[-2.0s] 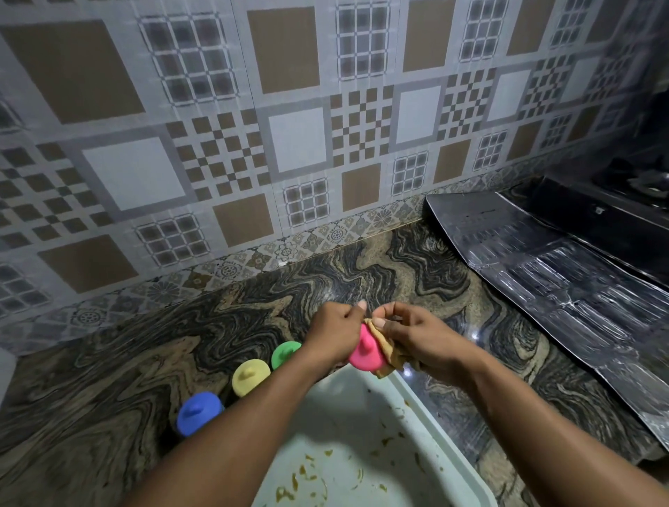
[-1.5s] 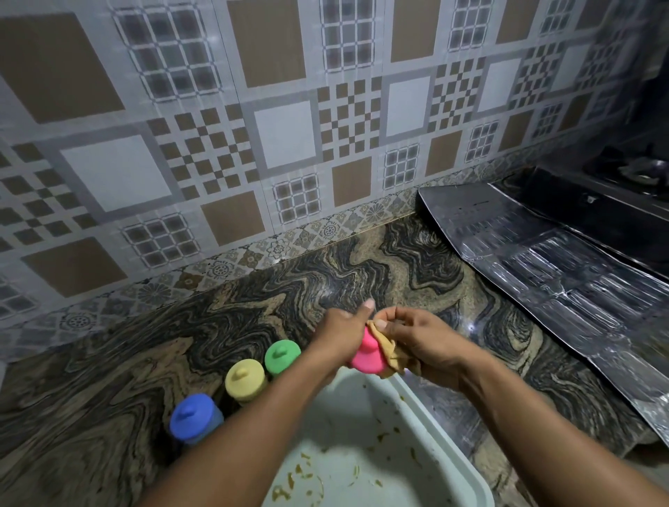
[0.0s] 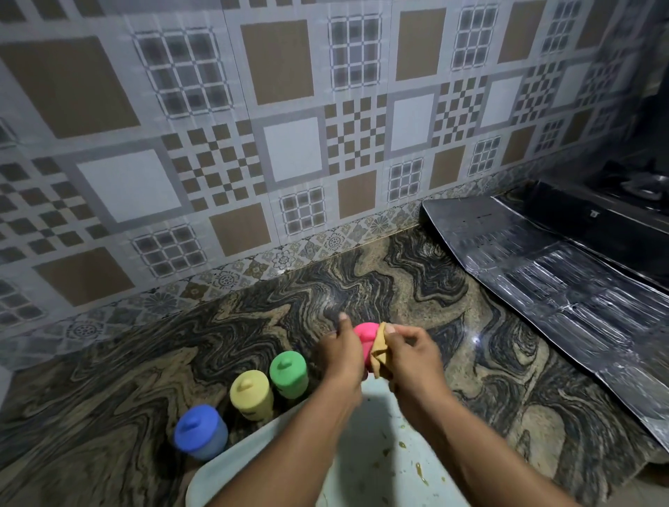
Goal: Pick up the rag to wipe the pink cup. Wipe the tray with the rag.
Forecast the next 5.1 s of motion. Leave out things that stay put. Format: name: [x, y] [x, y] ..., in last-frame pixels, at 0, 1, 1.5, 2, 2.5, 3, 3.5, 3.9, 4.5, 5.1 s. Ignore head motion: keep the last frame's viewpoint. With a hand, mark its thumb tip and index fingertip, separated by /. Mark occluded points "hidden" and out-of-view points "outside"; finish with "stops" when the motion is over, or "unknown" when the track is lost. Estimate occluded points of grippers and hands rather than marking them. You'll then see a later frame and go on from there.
yellow rag: [378, 351] [371, 355] [385, 362] [387, 376] [365, 379] [368, 368] [372, 402] [326, 467] [207, 472] outside
pink lidded cup: [366, 339] [356, 344] [340, 351] [341, 351] [341, 351] [341, 346] [336, 353] stops
left hand: [343, 311]/[362, 336] [356, 341]/[351, 337] [337, 340]/[333, 334] [337, 341]/[335, 336] [340, 345]/[334, 338] [339, 342]/[334, 336] [304, 351]/[304, 345] [203, 483]/outside outside outside
right hand: [386, 330]/[384, 333] [378, 336]/[376, 337] [399, 345]/[397, 344] [389, 359]/[382, 370] [377, 388]/[360, 376] [374, 377]/[371, 361] [364, 388]/[352, 383] [331, 460]/[320, 465] [227, 467]/[210, 468] outside/[211, 500]

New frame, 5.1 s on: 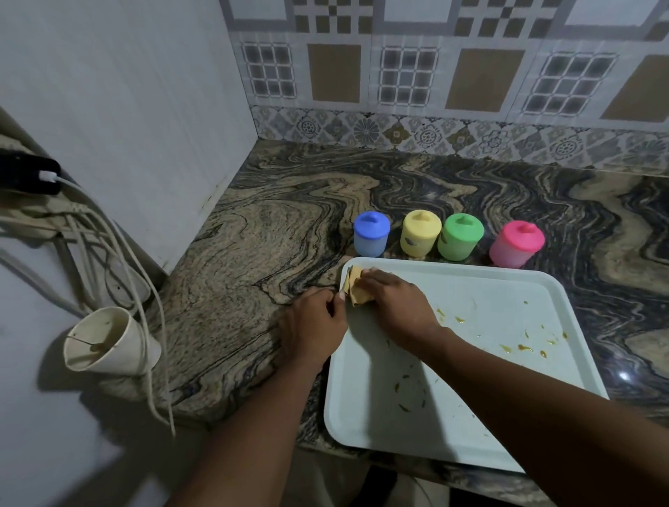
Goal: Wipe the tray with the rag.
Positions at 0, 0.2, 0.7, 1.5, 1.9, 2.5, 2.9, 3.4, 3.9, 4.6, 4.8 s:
yellow rag: [358, 285] [362, 303] [367, 411] [411, 286] [410, 367] [472, 324] [458, 286] [473, 410] [510, 405] [522, 337] [524, 389]
left hand: [339, 295]/[328, 317] [338, 293]/[327, 317] [339, 292]/[327, 318] [342, 295]/[324, 320] [343, 296]/[324, 320] [347, 290]/[335, 297] [417, 339]/[409, 303] [418, 339]/[409, 304] [423, 344]/[416, 309] [467, 344]/[453, 309] [467, 344]/[451, 309]
right hand: [379, 300]/[359, 280] [383, 320]/[362, 300] [381, 482]/[358, 423] [436, 304]/[413, 285] [435, 396]/[413, 372] [477, 336]/[463, 326] [484, 303]/[454, 282] [506, 453]/[469, 406] [540, 422]/[501, 401] [547, 358]/[529, 340] [549, 414]/[523, 390]

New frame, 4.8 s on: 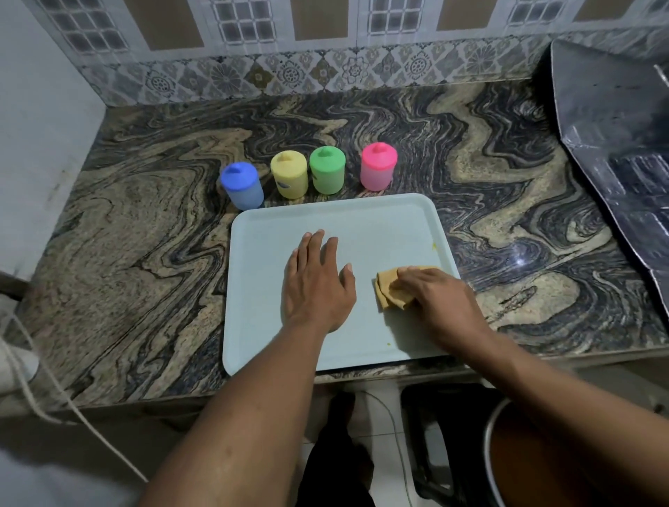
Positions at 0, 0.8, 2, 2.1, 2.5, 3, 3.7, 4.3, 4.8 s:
yellow rag: [394, 287] [420, 220] [434, 218] [414, 201] [422, 255] [442, 346] [438, 336] [330, 360] [325, 312]
left hand: [344, 264]/[330, 238] [343, 266]/[329, 239] [343, 267]/[328, 241] [344, 267]/[329, 241] [345, 266]/[329, 240] [344, 266]/[328, 241] [344, 265]/[328, 239] [346, 262]/[332, 236] [237, 233]/[232, 234]
right hand: [413, 301]/[394, 288] [446, 227]/[430, 221] [456, 229]/[440, 225] [445, 214]/[419, 203] [432, 258]/[423, 250] [471, 363]/[454, 347] [469, 376]/[446, 350] [336, 390]/[325, 368] [335, 325]/[323, 294]

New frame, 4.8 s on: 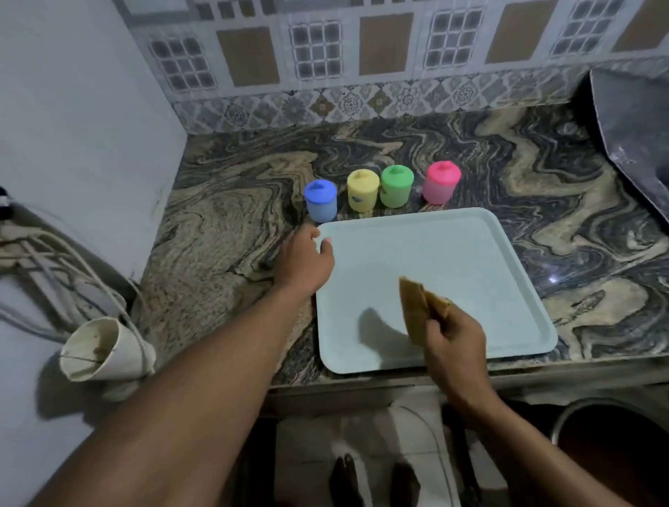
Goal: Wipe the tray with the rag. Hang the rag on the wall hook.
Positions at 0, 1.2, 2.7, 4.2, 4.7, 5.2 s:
yellow rag: [419, 308] [343, 211] [366, 236] [520, 338] [457, 275] [409, 247]
left hand: [327, 241]/[319, 242] [320, 273]/[316, 279] [364, 294]/[352, 269] [420, 280]/[406, 247] [454, 230]/[436, 242] [383, 216]/[380, 221]
right hand: [430, 320]/[416, 292] [340, 212]/[349, 236] [380, 242]/[367, 233] [541, 359]/[527, 351] [469, 267]/[451, 261] [440, 232]/[419, 234]

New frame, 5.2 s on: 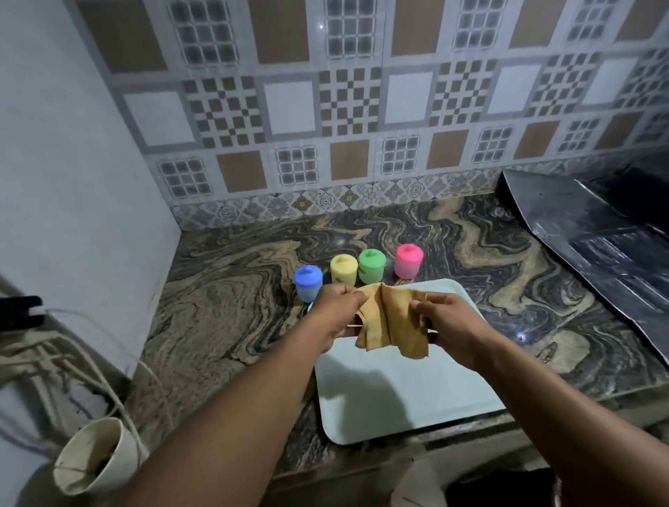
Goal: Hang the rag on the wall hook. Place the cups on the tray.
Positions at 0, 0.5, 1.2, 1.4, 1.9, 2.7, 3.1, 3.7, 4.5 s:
yellow rag: [392, 319] [370, 210] [323, 101] [279, 98] [58, 101] outside outside outside outside
left hand: [367, 294]/[365, 299] [333, 190]/[325, 191] [272, 65]/[277, 40] [199, 69]/[224, 45] outside outside outside outside [194, 100]/[173, 54]
right hand: [414, 304]/[398, 307] [414, 187]/[406, 193] [376, 47]/[359, 55] [330, 35]/[294, 17] [89, 33]/[46, 13] outside outside [2, 117]/outside [246, 73]/[231, 51]

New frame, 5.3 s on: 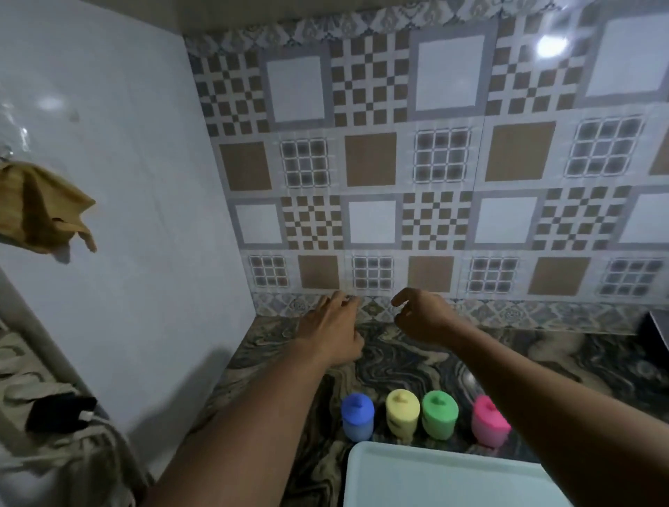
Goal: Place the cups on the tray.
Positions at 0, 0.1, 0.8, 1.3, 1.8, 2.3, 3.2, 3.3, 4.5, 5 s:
pink lidded cup: [489, 422] [489, 422] [489, 422] [489, 422] [489, 422] [489, 422] [488, 416] [487, 414] [551, 482] [574, 499]
blue lidded cup: [358, 416] [358, 416] [365, 409] [360, 406] [380, 461] [381, 458] [383, 464] stops
yellow lidded cup: [402, 412] [402, 412] [391, 407] [400, 404] [417, 466] [424, 464] stops
green lidded cup: [439, 414] [439, 414] [439, 414] [439, 414] [439, 414] [439, 414] [446, 414] [445, 413] [502, 475] [506, 491]
left hand: [359, 331]/[358, 293] [357, 349]/[355, 311] [365, 432]/[366, 400] [363, 424]/[362, 383] [380, 489]/[380, 437] [391, 485]/[386, 424] [441, 431]/[452, 391] [442, 430]/[450, 391] outside/[503, 428] outside/[490, 488]
right hand: [396, 319]/[392, 303] [394, 337]/[390, 325] [394, 421]/[393, 390] [395, 416]/[397, 376] [416, 488]/[414, 443] [423, 495]/[422, 433] [483, 436]/[483, 391] [480, 427]/[488, 390] [540, 497]/[546, 439] outside

